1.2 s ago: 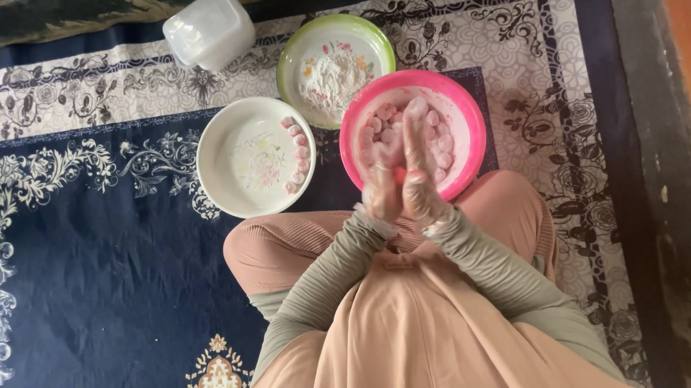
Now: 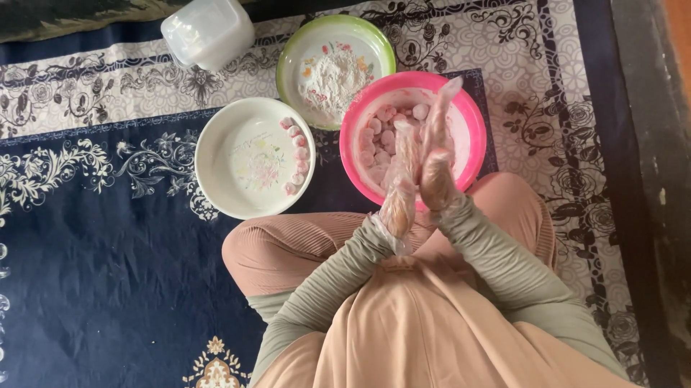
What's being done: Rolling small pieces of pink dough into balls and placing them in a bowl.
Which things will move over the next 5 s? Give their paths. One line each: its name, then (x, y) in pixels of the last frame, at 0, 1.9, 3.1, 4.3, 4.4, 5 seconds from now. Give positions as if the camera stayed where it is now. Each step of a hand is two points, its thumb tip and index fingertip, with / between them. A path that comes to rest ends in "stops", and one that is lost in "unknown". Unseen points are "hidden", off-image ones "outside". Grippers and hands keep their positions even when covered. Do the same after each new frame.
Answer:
left hand: (399, 164)/(398, 121) (427, 165)/(410, 132) (431, 194)/(432, 192) (334, 131)/(315, 109) (328, 122)/(318, 116) (337, 121)/(335, 117)
right hand: (408, 169)/(439, 111) (442, 180)/(449, 107) (491, 142)/(431, 127) (491, 136)/(457, 123) (493, 134)/(458, 122) (485, 135)/(457, 123)

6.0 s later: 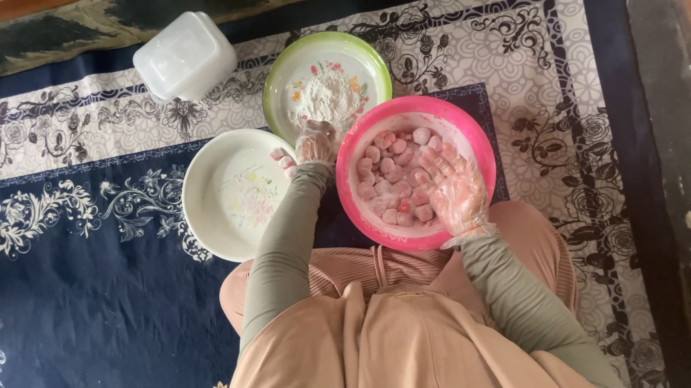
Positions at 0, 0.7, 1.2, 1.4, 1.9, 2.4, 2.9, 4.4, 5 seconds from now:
stretchy pink dough piece: hidden hidden hidden hidden hidden hidden (400, 141) (379, 206) (377, 208)
left hand: (325, 135)/(328, 128) (329, 141)/(320, 142) (318, 114)/(313, 117) (299, 117)/(301, 117) (262, 202)/(254, 192) (289, 223)/(279, 220) (304, 211)/(287, 195) (389, 221)/(372, 198) (373, 226)/(369, 206)
right hand: (476, 160)/(449, 146) (479, 158)/(451, 143) (477, 159)/(450, 143) (479, 159)/(451, 145) (475, 150)/(458, 144) (403, 198)/(401, 184) (390, 153)/(392, 147) (380, 205)/(380, 199) (379, 196)/(370, 194)

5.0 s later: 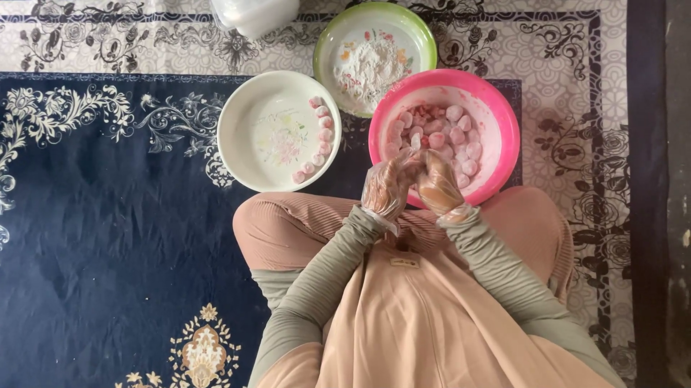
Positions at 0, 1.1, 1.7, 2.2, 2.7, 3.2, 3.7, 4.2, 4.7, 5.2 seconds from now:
stretchy pink dough piece: (411, 163) (410, 134) (418, 137) (411, 145) (403, 133) (401, 131) (413, 126) (413, 128) (426, 146) (430, 144)
left hand: (409, 173)/(413, 150) (422, 135)/(401, 125) (407, 158)/(409, 143) (421, 154)/(410, 124) (400, 123)/(405, 132) (376, 115)/(397, 121) (382, 117)/(394, 110) (412, 133)/(412, 142) (417, 150)/(417, 147) (424, 152)/(424, 136)
right hand: (411, 159)/(403, 155) (400, 135)/(403, 129) (428, 135)/(418, 141) (410, 134)/(412, 135) (390, 142)/(401, 135) (413, 131)/(420, 139) (434, 114)/(425, 123) (410, 130)/(416, 114) (429, 125)/(421, 133) (448, 120)/(438, 134)

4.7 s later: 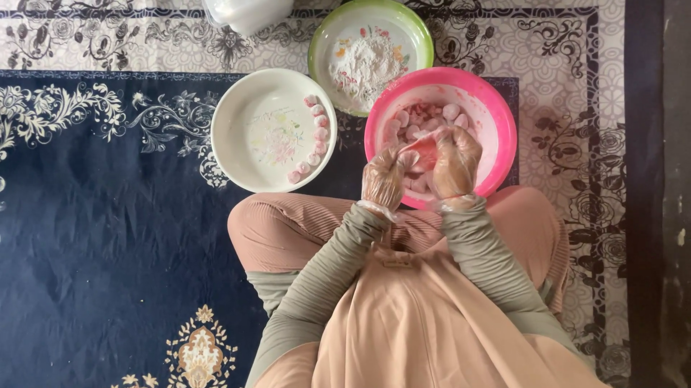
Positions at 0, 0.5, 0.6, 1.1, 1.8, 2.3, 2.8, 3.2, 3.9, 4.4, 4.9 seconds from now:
stretchy pink dough piece: (423, 151) (428, 149) (424, 143) (410, 137) (431, 148) (426, 143) (423, 149) (408, 141) (418, 139) (432, 148) (414, 141)
left hand: (414, 154)/(414, 151) (421, 157)/(421, 141) (413, 147)/(413, 131) (420, 152)/(407, 136) (434, 166)/(427, 155) (427, 154)/(421, 152) (418, 157)/(411, 157) (403, 145)/(402, 148) (416, 159)/(411, 143) (427, 169)/(418, 148) (412, 140)/(405, 134)
right hand: (426, 130)/(418, 138) (445, 125)/(435, 138) (445, 123)/(441, 136) (406, 134)/(415, 133) (429, 130)/(428, 145) (413, 136)/(432, 137) (452, 117)/(459, 138) (443, 140)/(450, 133) (421, 135)/(418, 140) (451, 132)/(457, 136) (420, 136)/(413, 137)

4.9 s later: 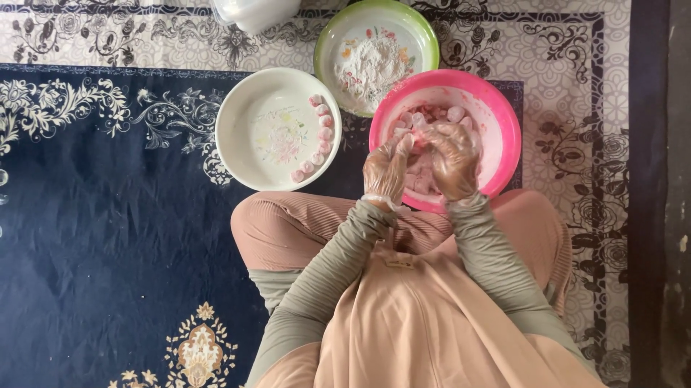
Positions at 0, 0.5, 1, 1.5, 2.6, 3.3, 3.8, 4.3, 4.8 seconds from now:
stretchy pink dough piece: (419, 141) (416, 145) (431, 145) (440, 148) (412, 142) (418, 152) (422, 138) (415, 149) (425, 153)
left hand: (417, 139)/(410, 134) (428, 151)/(410, 132) (430, 163)/(423, 144) (439, 161)/(433, 140) (416, 147)/(414, 141) (405, 130)/(416, 144) (414, 137)/(409, 120) (424, 155)/(418, 148) (430, 164)/(427, 165)
right hand: (425, 136)/(418, 136) (401, 148)/(406, 136) (435, 136)/(434, 143) (442, 122)/(442, 131) (404, 143)/(410, 141) (434, 133)/(423, 157) (435, 129)/(431, 137) (410, 157)/(412, 142) (423, 138)/(418, 150)

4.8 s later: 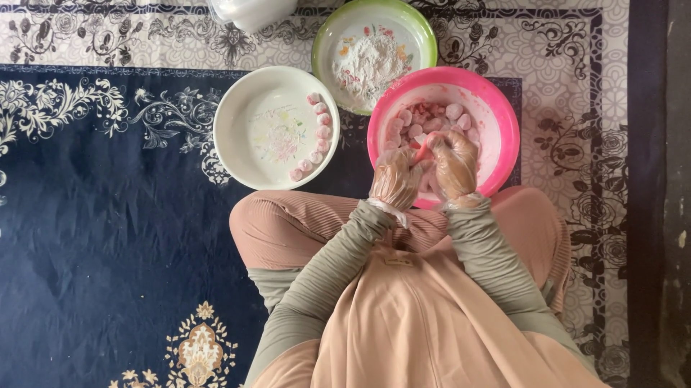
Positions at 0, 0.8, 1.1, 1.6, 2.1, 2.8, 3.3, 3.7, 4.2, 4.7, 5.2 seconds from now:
stretchy pink dough piece: (422, 151) (441, 147) (436, 147) (411, 143) (414, 144) (418, 142) (424, 138) (410, 137) (423, 145) (428, 154) (423, 146)
left hand: (428, 162)/(424, 163) (420, 186)/(435, 166) (422, 156)/(420, 138) (404, 145)/(415, 143) (413, 147)/(411, 140) (412, 139)/(415, 142) (443, 153)/(426, 125) (422, 144)/(412, 127) (420, 148)/(411, 150) (429, 162)/(422, 154) (436, 157)/(424, 140)
right hand: (420, 136)/(415, 148) (439, 120)/(437, 139) (432, 122)/(434, 138) (420, 142)/(425, 139) (404, 148)/(410, 138) (429, 130)/(424, 143) (436, 134)/(439, 142) (421, 143)/(432, 134) (405, 149)/(416, 137) (440, 136)/(433, 155) (439, 125)/(434, 135)

